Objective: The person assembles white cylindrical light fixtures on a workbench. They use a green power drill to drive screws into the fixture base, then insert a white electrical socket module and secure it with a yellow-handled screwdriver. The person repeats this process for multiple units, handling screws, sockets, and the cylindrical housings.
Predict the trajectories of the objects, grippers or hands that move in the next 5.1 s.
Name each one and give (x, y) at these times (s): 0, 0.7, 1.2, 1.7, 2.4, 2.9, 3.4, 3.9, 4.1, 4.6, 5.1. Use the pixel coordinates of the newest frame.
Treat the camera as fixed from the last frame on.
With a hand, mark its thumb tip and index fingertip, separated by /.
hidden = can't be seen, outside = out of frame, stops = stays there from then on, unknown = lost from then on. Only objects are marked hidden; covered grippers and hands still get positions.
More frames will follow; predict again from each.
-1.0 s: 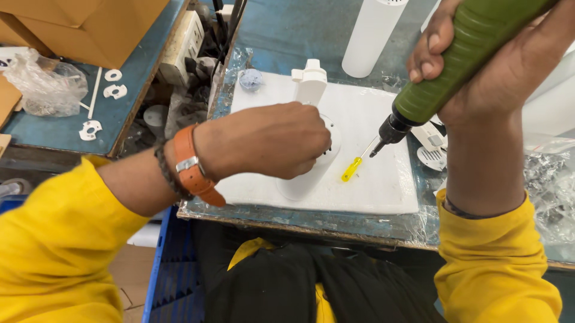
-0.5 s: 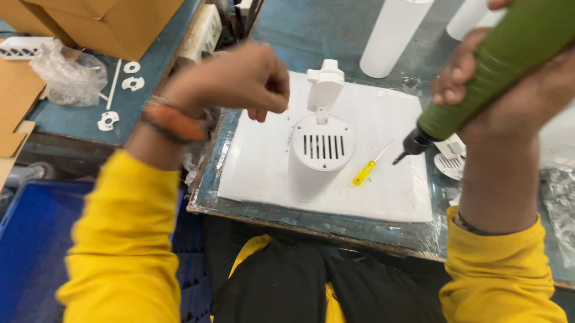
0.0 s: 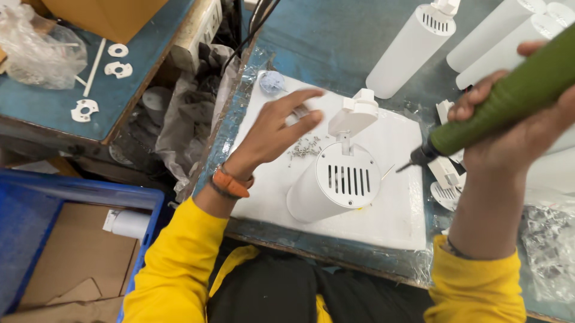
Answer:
green power drill: (508, 100) (558, 106) (568, 110) outside (574, 134) outside outside outside stops
white vented cap with track adapter: (349, 154) (362, 136) (364, 133) (360, 140) (359, 150) (362, 147) (356, 145) (356, 148) (354, 152) (357, 155) (361, 165)
left hand: (317, 123)/(321, 103) (387, 108)/(379, 99) (389, 102)/(379, 98) (389, 112)/(383, 102) (389, 131)/(383, 111) (375, 131)/(386, 108) (368, 122)/(379, 99) (365, 128)/(383, 102) (356, 132)/(390, 105) (391, 152)/(394, 127) (386, 159)/(388, 132)
right hand: (573, 107)/(511, 77) outside/(549, 69) outside/(535, 91) outside/(540, 100) outside/(533, 106) outside/(536, 105) (505, 122)/outside (332, 210)/(340, 170) (332, 208)/(339, 169) (334, 203)/(339, 168) (338, 203)/(342, 168)

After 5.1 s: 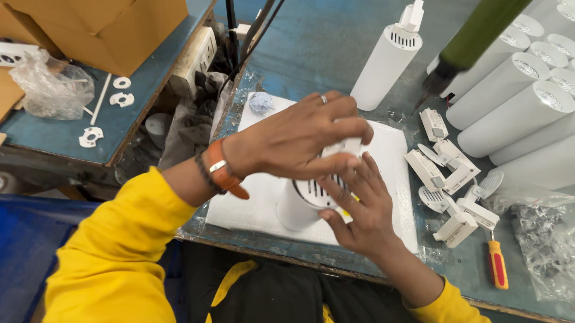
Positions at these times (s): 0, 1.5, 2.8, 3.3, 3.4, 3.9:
white vented cap with track adapter: (331, 172) (368, 158) (366, 192) (356, 164) (354, 164) (347, 165)
left hand: (352, 165)/(356, 141) (356, 187)/(340, 144) (345, 198)/(322, 225) (322, 225)/(307, 161) (316, 227)/(306, 157) (341, 224)/(316, 178)
right hand: (317, 210)/(319, 177) (357, 146)/(353, 102) (396, 174)/(399, 171) (343, 128)/(343, 114) (336, 126)/(336, 117) (328, 132)/(337, 124)

